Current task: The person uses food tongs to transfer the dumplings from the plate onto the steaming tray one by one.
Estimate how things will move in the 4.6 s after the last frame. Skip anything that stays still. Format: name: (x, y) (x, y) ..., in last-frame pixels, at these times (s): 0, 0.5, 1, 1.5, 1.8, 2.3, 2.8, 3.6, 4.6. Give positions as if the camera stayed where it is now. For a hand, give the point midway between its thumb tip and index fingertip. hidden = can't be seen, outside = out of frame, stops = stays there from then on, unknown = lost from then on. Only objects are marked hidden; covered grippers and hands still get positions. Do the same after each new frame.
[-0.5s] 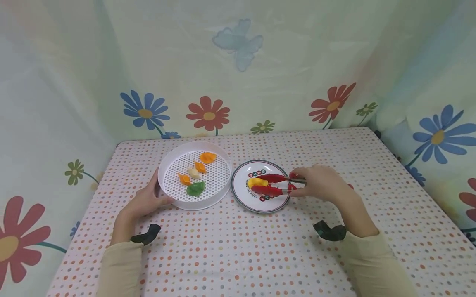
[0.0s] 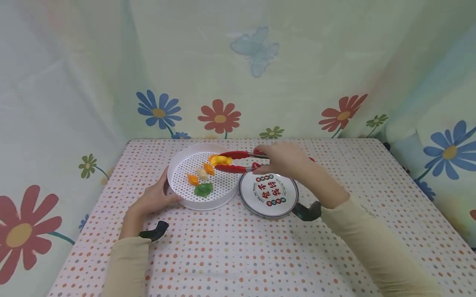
red food tongs: (247, 162) (242, 165) (237, 170) (236, 170) (237, 170) (237, 170) (251, 160) (275, 182) (274, 187)
yellow dumpling: (220, 161) (222, 173) (218, 178) stops
right hand: (268, 166) (256, 166) (251, 169) (252, 169) (252, 168) (253, 167) (269, 161) (295, 188) (295, 192)

